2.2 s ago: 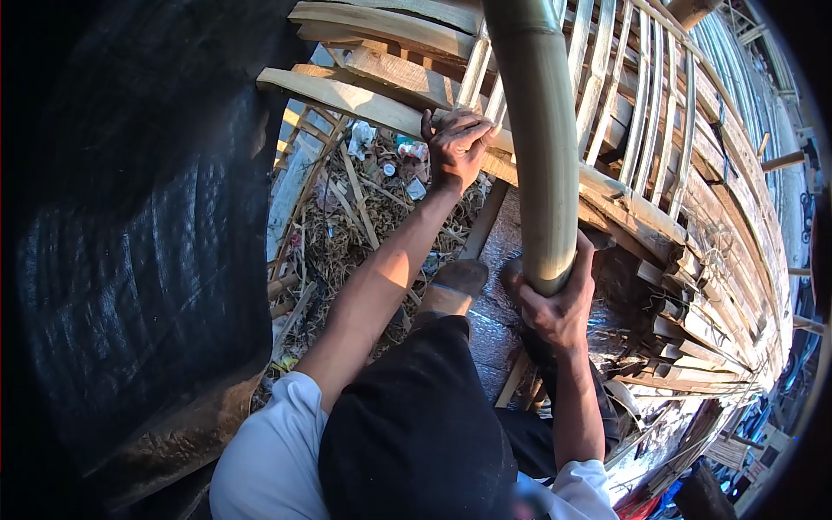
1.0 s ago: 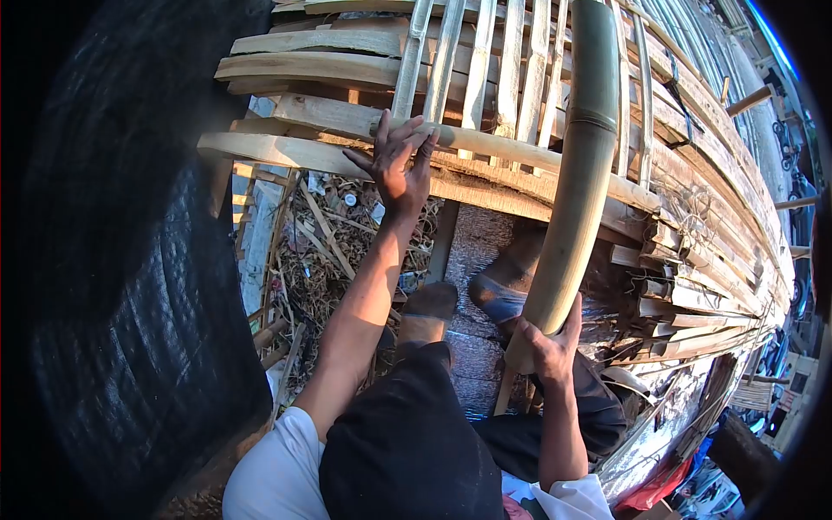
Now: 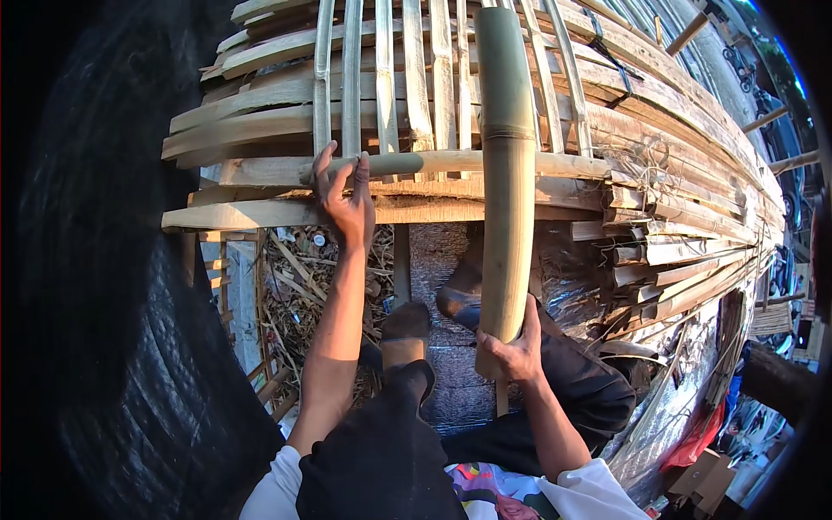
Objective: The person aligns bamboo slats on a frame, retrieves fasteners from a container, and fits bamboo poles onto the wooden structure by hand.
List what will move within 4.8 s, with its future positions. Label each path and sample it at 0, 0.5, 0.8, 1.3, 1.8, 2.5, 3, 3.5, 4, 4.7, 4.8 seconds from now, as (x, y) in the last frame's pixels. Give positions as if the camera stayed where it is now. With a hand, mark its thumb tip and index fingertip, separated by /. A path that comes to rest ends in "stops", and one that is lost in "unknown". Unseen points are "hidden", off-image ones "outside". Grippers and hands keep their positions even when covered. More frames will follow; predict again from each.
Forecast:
thick green bamboo pole section: (508, 188) (553, 207) (557, 189) (570, 184) (547, 198) (423, 108) (398, 110) (412, 92) (412, 89) (391, 118) (403, 99)
slatted bamboo panel with cross rails: (442, 75) (437, 65) (439, 44) (467, 38) stops
left hand: (365, 160)/(358, 157) (312, 122)/(318, 115) (335, 100)/(332, 90) (397, 98)/(389, 94) (386, 104)/(381, 99) (381, 111)/(376, 107) (382, 115)/(378, 109) (381, 105)/(373, 107) (379, 111)/(373, 107) (386, 109)/(376, 111) (374, 111)/(372, 110)
right hand: (482, 336)/(504, 297) (503, 334)/(523, 301) (501, 326)/(524, 292) (510, 300)/(532, 272) (490, 323)/(515, 294) (438, 270)/(473, 192) (439, 262)/(470, 180) (442, 256)/(480, 168) (439, 250)/(482, 157) (443, 263)/(470, 177) (435, 257)/(475, 164)

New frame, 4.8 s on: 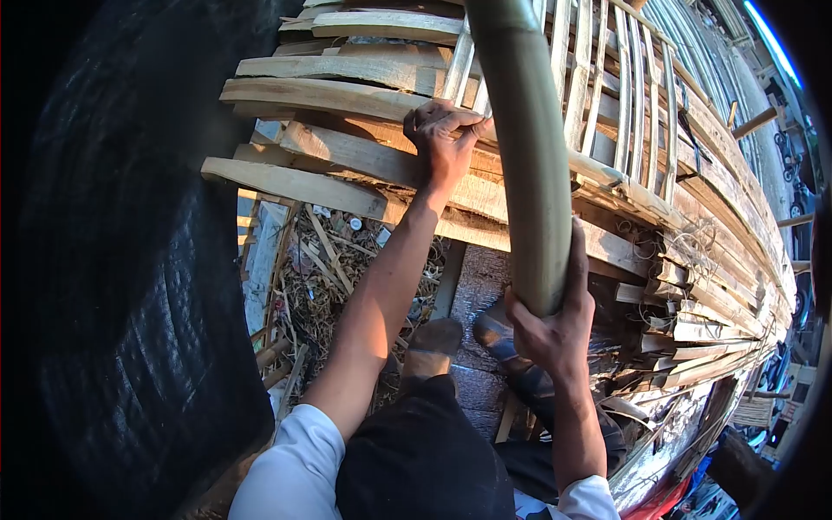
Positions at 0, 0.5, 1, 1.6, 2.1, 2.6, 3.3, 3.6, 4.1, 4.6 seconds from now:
thick green bamboo pole section: (530, 130) (546, 169) (610, 53) (684, 196) (597, 176) (563, 137) (537, 131) (552, 119) (595, 113) (612, 123)
left hand: (477, 123)/(476, 122) (490, 122)/(478, 120) (491, 120)/(477, 121) (489, 119)/(476, 116) (479, 119)/(474, 115) (485, 125)/(476, 121) (482, 158)/(456, 107) (468, 155)/(455, 108) (459, 157)/(445, 109) (455, 156)/(444, 108)
right hand: (517, 297)/(579, 219) (505, 322)/(579, 239) (563, 56)/outside (654, 319)/(694, 218) (544, 312)/(602, 211) (535, 275)/(589, 200) (528, 284)/(577, 206) (537, 274)/(596, 190) (544, 275)/(613, 200) (547, 290)/(627, 202)

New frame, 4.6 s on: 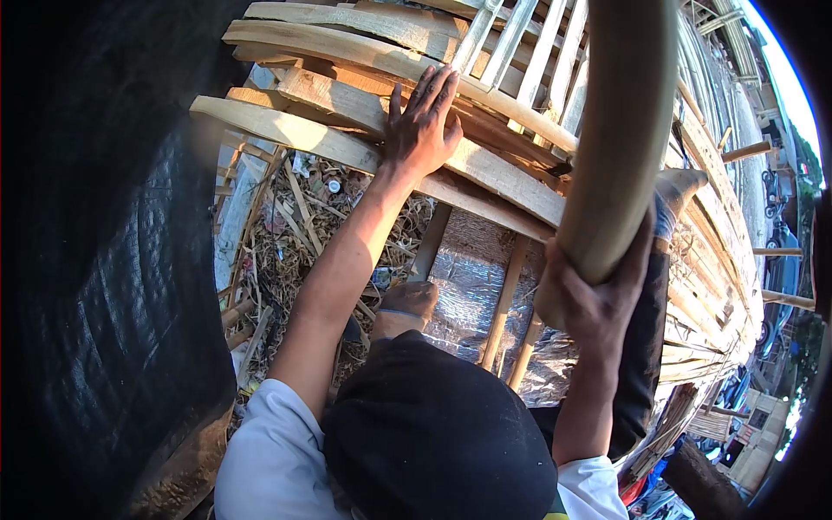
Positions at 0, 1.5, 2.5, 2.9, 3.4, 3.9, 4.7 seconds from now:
thick green bamboo pole section: (627, 104) (544, 102) (605, 113) (597, 112) (618, 106) (642, 122) (597, 122)
left hand: (456, 121)/(455, 73) (488, 95)/(487, 92) (491, 92)/(490, 85) stops
right hand: (549, 248)/(630, 177) (520, 228)/(579, 160) (555, 220)/(636, 141) (552, 223)/(628, 154) (566, 211)/(641, 148) (579, 219)/(655, 145) (554, 221)/(627, 137)

